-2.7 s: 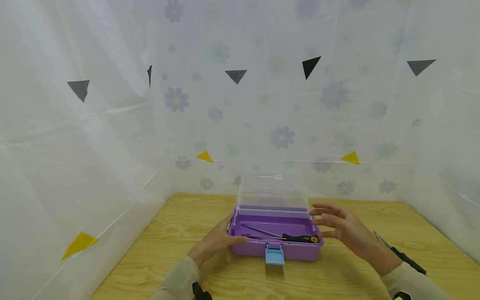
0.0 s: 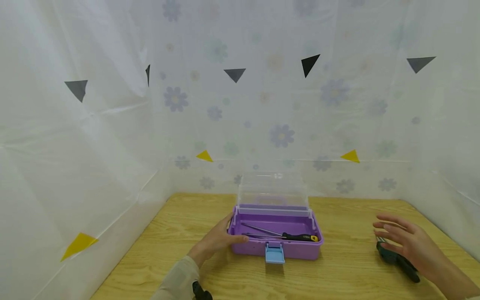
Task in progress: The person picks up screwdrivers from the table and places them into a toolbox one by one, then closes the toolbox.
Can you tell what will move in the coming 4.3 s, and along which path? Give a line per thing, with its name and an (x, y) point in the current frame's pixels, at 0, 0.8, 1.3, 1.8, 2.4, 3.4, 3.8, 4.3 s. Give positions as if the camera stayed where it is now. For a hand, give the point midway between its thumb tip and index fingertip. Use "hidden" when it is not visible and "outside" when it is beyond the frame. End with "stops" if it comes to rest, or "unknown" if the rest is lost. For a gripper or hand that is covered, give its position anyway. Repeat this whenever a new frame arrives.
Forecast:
stubby green-handled screwdriver: (385, 252) (385, 252) (384, 246) (384, 245) (382, 242) (369, 231) (361, 227) (342, 225)
right hand: (385, 221) (384, 228) (374, 239) (380, 240) (391, 230) (383, 221) (374, 218) (355, 213)

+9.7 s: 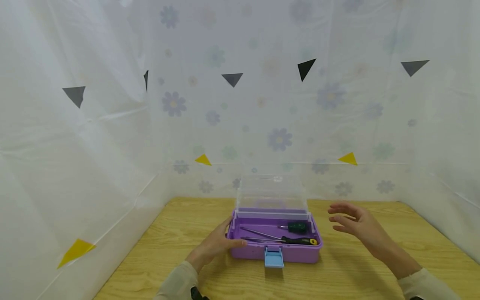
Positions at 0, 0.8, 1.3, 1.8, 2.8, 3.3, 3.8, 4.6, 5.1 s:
black-handled screwdriver with silver shaft: hidden hidden hidden hidden (394, 255) (392, 252) (389, 248) (383, 240) (378, 234)
right hand: (334, 210) (361, 218) (379, 228) (394, 243) (396, 263) (407, 253) unknown

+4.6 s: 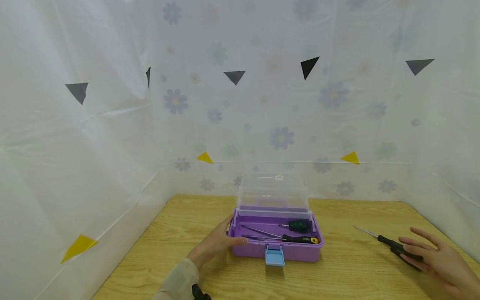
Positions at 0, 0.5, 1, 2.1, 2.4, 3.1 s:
black-handled screwdriver with silver shaft: (385, 240) (379, 234) (372, 232) (340, 217) (329, 210) (303, 204)
right hand: (411, 236) (407, 230) (399, 224) (365, 209) (353, 201) (323, 193)

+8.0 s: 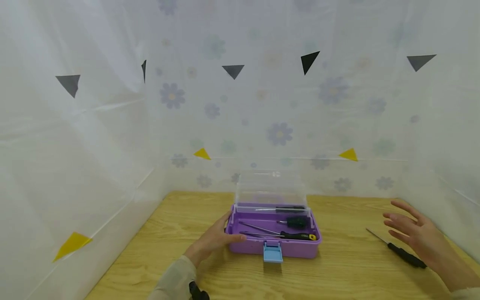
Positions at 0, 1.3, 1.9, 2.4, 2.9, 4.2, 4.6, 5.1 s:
slim black-handled screwdriver: hidden (394, 248) (392, 246) (395, 243) (390, 235) (352, 211) (336, 204) hidden
right hand: (395, 208) (393, 238) (393, 243) (406, 232) (409, 227) (369, 201) (351, 194) unknown

